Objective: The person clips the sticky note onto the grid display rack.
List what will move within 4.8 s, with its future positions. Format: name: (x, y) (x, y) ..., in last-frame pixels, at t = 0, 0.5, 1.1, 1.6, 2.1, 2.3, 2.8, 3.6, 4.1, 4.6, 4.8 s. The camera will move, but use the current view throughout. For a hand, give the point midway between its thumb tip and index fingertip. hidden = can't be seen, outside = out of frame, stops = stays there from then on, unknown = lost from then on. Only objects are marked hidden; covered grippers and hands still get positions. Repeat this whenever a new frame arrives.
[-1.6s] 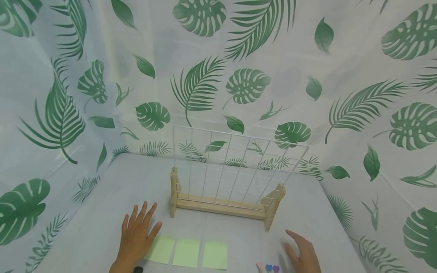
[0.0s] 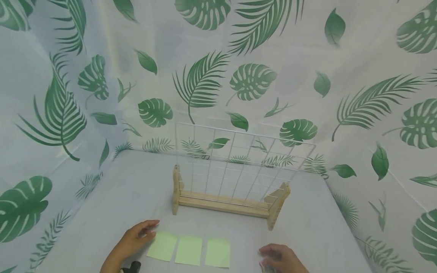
light green sticky note: (163, 246) (163, 246) (162, 246) (164, 244) (164, 239) (165, 236) (170, 230) (177, 228) (180, 218) (183, 211) (184, 209)
wooden clip with pink heart: (262, 265) (262, 264) (262, 263) (263, 257) (263, 246) (262, 241) (257, 232) (253, 225) (249, 220) (250, 212) (249, 210)
left hand: (167, 227) (166, 231) (167, 232) (165, 232) (164, 227) (164, 224) (168, 217) (177, 213) (179, 205) (181, 198) (182, 196)
right hand: (266, 256) (266, 260) (268, 260) (269, 254) (268, 241) (269, 236) (264, 227) (260, 220) (255, 214) (256, 207) (255, 205)

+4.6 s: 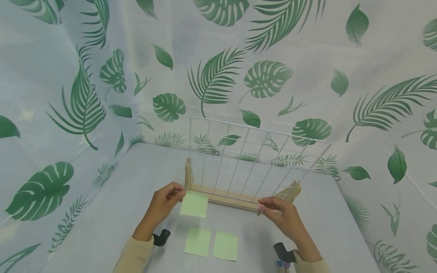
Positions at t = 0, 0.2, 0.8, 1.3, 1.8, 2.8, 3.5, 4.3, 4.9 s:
light green sticky note: (195, 204) (196, 202) (200, 195) (203, 191) (204, 187) (207, 179) (207, 169) (211, 160) (212, 157)
wooden clip with pink heart: (260, 209) (260, 207) (257, 201) (254, 198) (251, 192) (245, 181) (239, 172) (235, 162) (233, 157)
left hand: (193, 192) (194, 189) (198, 183) (201, 178) (203, 173) (205, 164) (205, 156) (208, 147) (209, 144)
right hand: (266, 205) (266, 202) (262, 198) (260, 194) (257, 189) (252, 179) (246, 169) (242, 159) (241, 154)

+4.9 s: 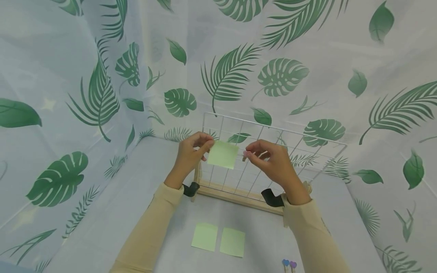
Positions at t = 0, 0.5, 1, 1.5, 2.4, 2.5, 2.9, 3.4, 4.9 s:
light green sticky note: (223, 154) (225, 152) (225, 150) (226, 148) (226, 145) stops
wooden clip with pink heart: (245, 155) (244, 151) (242, 147) (239, 138) (232, 133) (232, 133) (231, 132) stops
left hand: (221, 141) (222, 139) (223, 137) (224, 135) (225, 132) (225, 132) (225, 132) (225, 131) (211, 157)
right hand: (254, 153) (252, 148) (252, 144) (250, 136) (240, 129) (239, 128) (238, 128) (239, 127) (273, 177)

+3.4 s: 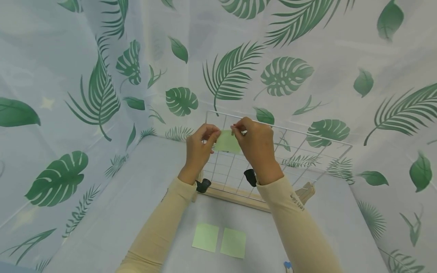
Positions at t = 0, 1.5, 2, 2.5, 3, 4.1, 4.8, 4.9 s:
left hand: (227, 131) (212, 157) (212, 177) (212, 188) (211, 197) (211, 208) (209, 216) (209, 217)
right hand: (242, 127) (276, 178) (285, 195) (295, 211) (300, 221) (304, 237) (303, 245) (302, 246)

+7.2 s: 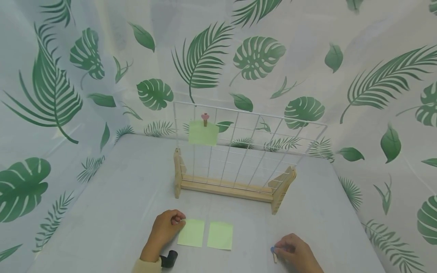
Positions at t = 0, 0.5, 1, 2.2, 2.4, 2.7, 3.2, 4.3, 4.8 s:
light green sticky note: (191, 232) (191, 233) (189, 232) (195, 223) (196, 222) (197, 221) (200, 219) (203, 213) (207, 210)
wooden clip with blue heart: (274, 252) (277, 244) (280, 237) (281, 225) (280, 225) (281, 225) (277, 216) (273, 207) (273, 205)
left hand: (192, 220) (192, 219) (189, 218) (192, 213) (193, 213) (195, 211) (197, 209) (201, 204) (204, 199)
right hand: (282, 248) (286, 241) (287, 232) (289, 223) (289, 223) (288, 223) (285, 213) (279, 207) (279, 204)

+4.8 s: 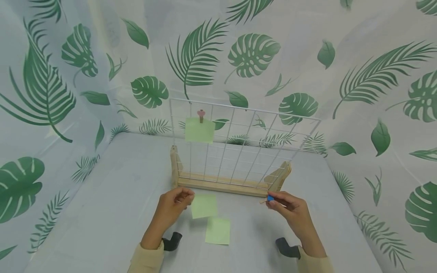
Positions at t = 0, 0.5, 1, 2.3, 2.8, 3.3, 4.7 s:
light green sticky note: (204, 206) (207, 200) (209, 197) (215, 190) (219, 188) (219, 186) (228, 168)
wooden clip with blue heart: (269, 199) (269, 195) (269, 191) (268, 185) (267, 183) (267, 182) (268, 173)
left hand: (201, 195) (204, 190) (206, 186) (212, 177) (217, 175) (218, 172) (226, 156)
right hand: (275, 199) (275, 194) (276, 191) (275, 184) (275, 183) (274, 181) (275, 172)

